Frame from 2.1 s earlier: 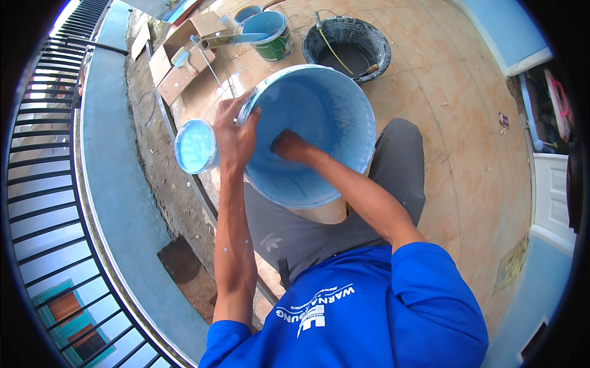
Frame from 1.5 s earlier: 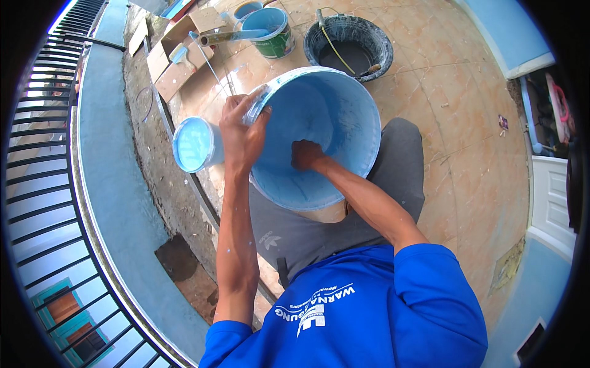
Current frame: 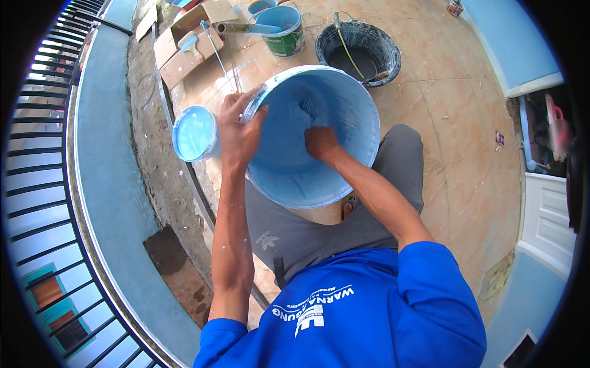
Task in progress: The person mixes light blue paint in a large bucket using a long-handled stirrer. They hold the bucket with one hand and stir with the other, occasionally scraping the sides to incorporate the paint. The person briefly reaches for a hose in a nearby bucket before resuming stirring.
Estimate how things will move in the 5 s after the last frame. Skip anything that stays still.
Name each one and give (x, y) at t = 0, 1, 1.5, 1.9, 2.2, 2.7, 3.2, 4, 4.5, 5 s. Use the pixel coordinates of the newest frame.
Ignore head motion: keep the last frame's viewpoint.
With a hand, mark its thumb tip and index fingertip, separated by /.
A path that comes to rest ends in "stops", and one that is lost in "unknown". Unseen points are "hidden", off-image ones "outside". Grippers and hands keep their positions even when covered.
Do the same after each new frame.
large light blue paint bucket: (311, 136) (311, 135) (307, 135) (317, 141) (316, 142) (323, 144) (318, 142) (307, 137) (315, 134) (312, 136)
paint-covered stirring brush: (310, 116) (297, 143) (302, 104) (306, 137) (280, 132) (307, 133) (304, 105) (280, 124) (287, 131) (308, 108)
left hand: (263, 109)/(257, 89) (261, 109)/(256, 89) (255, 111)/(250, 91) (274, 113)/(272, 89) (271, 114)/(269, 90) (284, 115)/(282, 90) (272, 115)/(269, 91) (256, 111)/(251, 91) (271, 100)/(267, 80) (267, 95)/(264, 75)
right hand: (308, 142)/(309, 141) (296, 154)/(297, 156) (297, 123)/(301, 126) (292, 160)/(294, 160) (282, 133)/(282, 133) (297, 160)/(297, 158) (303, 119)/(301, 121) (290, 121)/(286, 121) (296, 153)/(295, 150) (311, 123)/(308, 118)

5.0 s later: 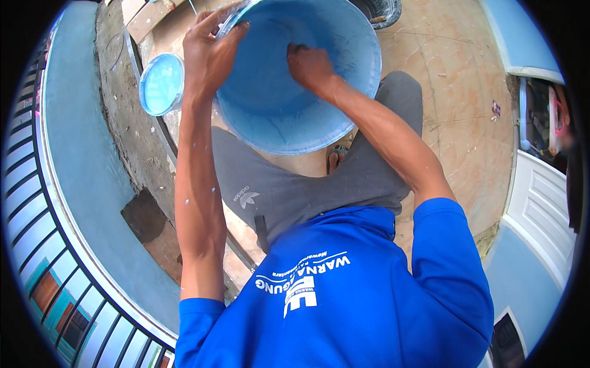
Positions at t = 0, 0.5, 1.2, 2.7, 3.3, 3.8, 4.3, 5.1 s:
large light blue paint bucket: (298, 72) (297, 73) (294, 72) (282, 89) (280, 87) (284, 82) (279, 80) (274, 83)
paint-covered stirring brush: (292, 46) (276, 77) (297, 61) (281, 78) (283, 25) (278, 81) (286, 30) (271, 32)
left hand: (243, 24)/(240, 4) (245, 31)/(244, 7) (246, 27)/(244, 7) (250, 27)/(239, 9) (242, 32)/(232, 12) (243, 26)/(232, 9) (235, 25)/(225, 10) (222, 34)/(212, 19)
right hand: (296, 62)/(292, 57) (263, 97)/(267, 97) (295, 85)/(295, 82) (288, 89)/(290, 86) (291, 45)/(294, 43) (277, 86)/(278, 85) (300, 46)/(300, 44) (282, 44)/(280, 41)

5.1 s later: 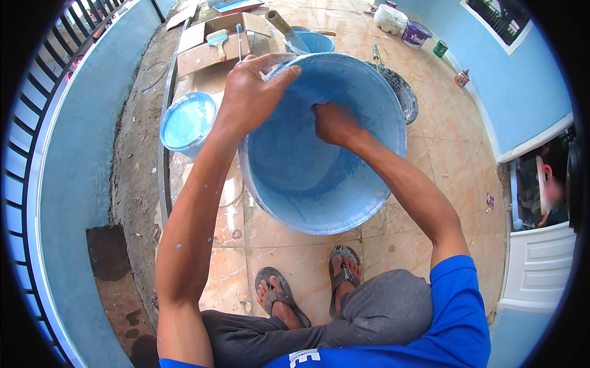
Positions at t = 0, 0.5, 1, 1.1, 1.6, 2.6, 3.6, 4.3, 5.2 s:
large light blue paint bucket: (323, 144) (329, 147) (336, 150) stops
paint-covered stirring brush: (314, 108) (305, 161) (325, 116) (329, 139) (313, 133) (320, 128) (316, 127) (314, 152) (321, 147)
right hand: (321, 122)/(319, 120) (308, 163)/(307, 165) (334, 138)/(333, 136) (333, 152)/(332, 149) (317, 133)/(310, 129) (323, 131)/(317, 128) (319, 132)/(313, 132) (313, 174)/(312, 174) (324, 175)/(324, 176)

